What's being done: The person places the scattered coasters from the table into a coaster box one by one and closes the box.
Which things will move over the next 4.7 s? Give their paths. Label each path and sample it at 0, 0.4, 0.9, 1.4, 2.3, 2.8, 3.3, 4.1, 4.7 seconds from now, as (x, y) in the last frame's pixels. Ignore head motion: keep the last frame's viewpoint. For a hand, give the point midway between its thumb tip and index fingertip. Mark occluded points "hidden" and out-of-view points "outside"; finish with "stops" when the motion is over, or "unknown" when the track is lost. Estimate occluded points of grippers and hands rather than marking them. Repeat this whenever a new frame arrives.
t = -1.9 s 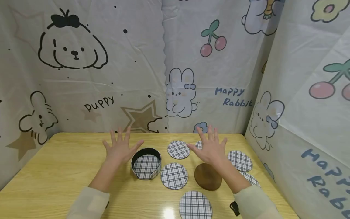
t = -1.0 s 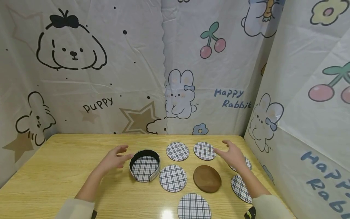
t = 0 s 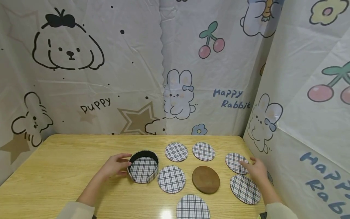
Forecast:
round plaid coaster: (237, 163) (238, 163) (238, 162) (236, 162) (230, 155) (220, 151) (207, 151) (186, 154) (169, 157)
right hand: (244, 157) (243, 161) (242, 162) (243, 161) (238, 150) (230, 146) (218, 145) (196, 145) (180, 147)

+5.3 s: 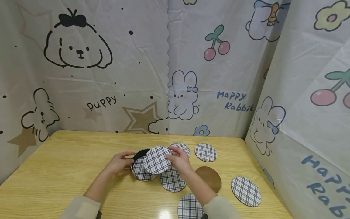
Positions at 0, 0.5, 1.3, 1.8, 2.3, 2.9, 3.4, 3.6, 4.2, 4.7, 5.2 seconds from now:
round plaid coaster: (157, 160) (149, 162) (145, 163) (145, 163) (144, 164) (145, 164) (145, 165) (145, 164) (146, 167) stops
right hand: (167, 149) (159, 151) (154, 152) (153, 152) (152, 152) (153, 153) (154, 154) (154, 154) (158, 154) (175, 154) (196, 152)

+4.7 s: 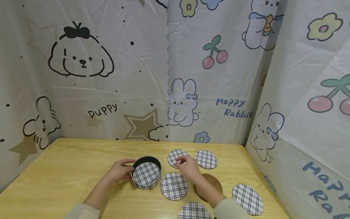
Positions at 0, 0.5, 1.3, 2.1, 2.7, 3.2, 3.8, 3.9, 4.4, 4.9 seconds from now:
round plaid coaster: (248, 200) (248, 200) (248, 200) (248, 200) (248, 200) (248, 200) (248, 198) (247, 196) (244, 188) (236, 179)
right hand: (175, 160) (196, 158) (232, 165) (239, 177) (240, 185) (241, 185) (242, 181) (243, 181) (241, 174) (236, 165)

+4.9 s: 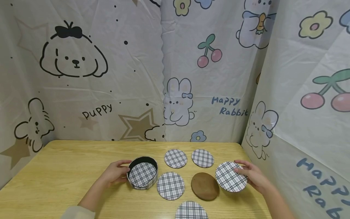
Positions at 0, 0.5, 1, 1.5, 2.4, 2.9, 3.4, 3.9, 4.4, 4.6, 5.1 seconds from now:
round plaid coaster: (231, 176) (215, 170) (194, 167) (177, 167) (158, 169) (151, 170) (146, 169) (142, 169) stops
right hand: (232, 163) (217, 157) (197, 155) (181, 154) (164, 155) (158, 155) (155, 156) (152, 157) (149, 158) stops

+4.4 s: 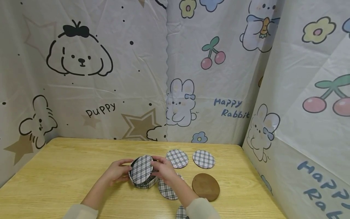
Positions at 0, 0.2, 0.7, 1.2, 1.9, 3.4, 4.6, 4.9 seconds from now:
right hand: (151, 158) (152, 159) (153, 160) (154, 161) (156, 163) (207, 154) (211, 157) (209, 159)

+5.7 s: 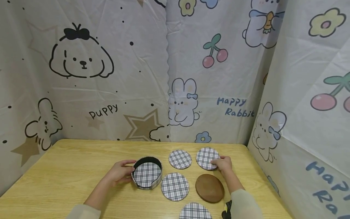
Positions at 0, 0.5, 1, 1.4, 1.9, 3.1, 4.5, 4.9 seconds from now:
round plaid coaster: (208, 158) (209, 158) (206, 156) (200, 156) (190, 157) (164, 163) (147, 169) (146, 170)
right hand: (215, 158) (215, 155) (213, 153) (208, 152) (198, 151) (173, 155) (157, 160) (155, 160)

